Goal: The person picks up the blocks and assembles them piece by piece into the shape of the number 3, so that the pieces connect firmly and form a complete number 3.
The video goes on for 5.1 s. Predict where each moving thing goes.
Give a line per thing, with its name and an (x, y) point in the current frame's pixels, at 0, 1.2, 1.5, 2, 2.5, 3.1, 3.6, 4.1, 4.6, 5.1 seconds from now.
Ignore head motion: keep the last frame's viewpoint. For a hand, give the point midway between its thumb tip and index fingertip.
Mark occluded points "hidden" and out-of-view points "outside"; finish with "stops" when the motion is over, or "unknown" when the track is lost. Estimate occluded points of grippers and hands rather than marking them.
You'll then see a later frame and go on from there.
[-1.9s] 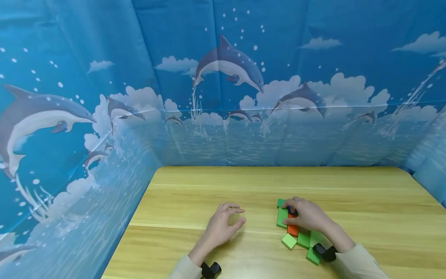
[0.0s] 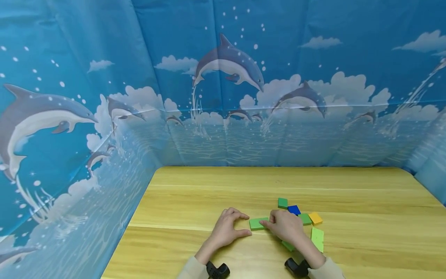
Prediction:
dark green square block: (282, 203) (282, 203) (282, 201) (282, 200) (279, 203) (274, 211) (270, 218) (268, 222) stops
right hand: (273, 225) (286, 210) (291, 206) (289, 205) (288, 207) (281, 213) (276, 219) (274, 222) stops

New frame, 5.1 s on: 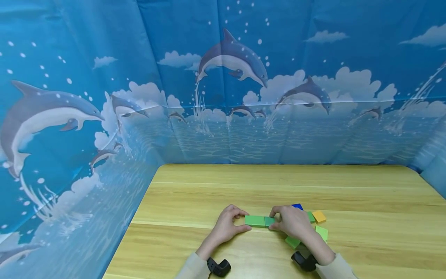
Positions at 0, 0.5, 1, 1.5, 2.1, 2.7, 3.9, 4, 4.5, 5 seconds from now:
blue square block: (297, 207) (297, 207) (297, 207) (296, 206) (292, 204) (280, 207) (276, 207) (275, 208) stops
right hand: (276, 224) (275, 220) (301, 204) (306, 206) (300, 209) (286, 208) (286, 209) stops

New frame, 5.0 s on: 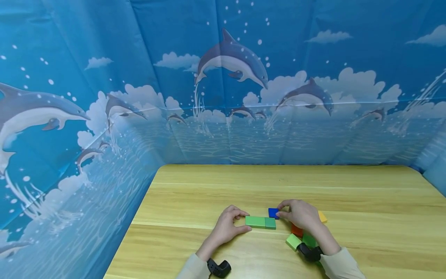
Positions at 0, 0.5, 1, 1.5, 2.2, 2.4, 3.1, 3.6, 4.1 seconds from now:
lime green square block: (293, 241) (293, 241) (293, 241) (293, 241) (293, 241) (293, 241) (293, 241) (288, 242) (279, 239)
right hand: (284, 214) (284, 215) (284, 215) (284, 215) (299, 225) (301, 232) (303, 248) (297, 248) (288, 242)

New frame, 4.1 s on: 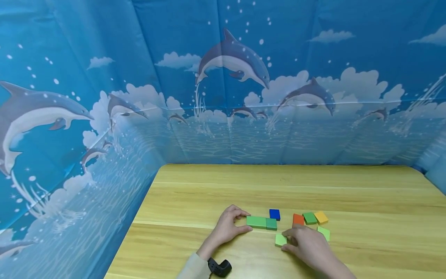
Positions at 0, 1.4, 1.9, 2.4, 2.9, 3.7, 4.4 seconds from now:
green square block: (310, 242) (310, 242) (310, 242) (310, 242) (310, 242) (305, 244) (288, 250)
right hand: (289, 243) (285, 236) (285, 235) (309, 210) (317, 240) (313, 249) (299, 256)

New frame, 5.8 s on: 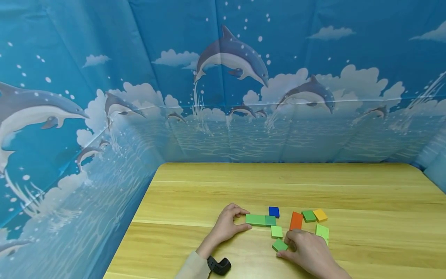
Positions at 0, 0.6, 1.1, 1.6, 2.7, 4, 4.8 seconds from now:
orange-red rectangular block: (296, 222) (296, 222) (296, 222) (296, 223) (298, 229) (305, 257) (288, 268)
right hand: (289, 252) (287, 251) (290, 246) (305, 229) (306, 234) (315, 260) (300, 272)

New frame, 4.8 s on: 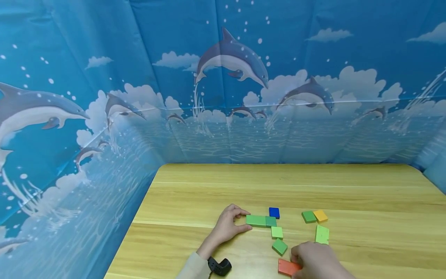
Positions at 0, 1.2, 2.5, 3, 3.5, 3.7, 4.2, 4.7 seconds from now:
orange-red rectangular block: (289, 268) (265, 259) (260, 254) stops
right hand: (301, 273) (274, 263) (273, 257) stops

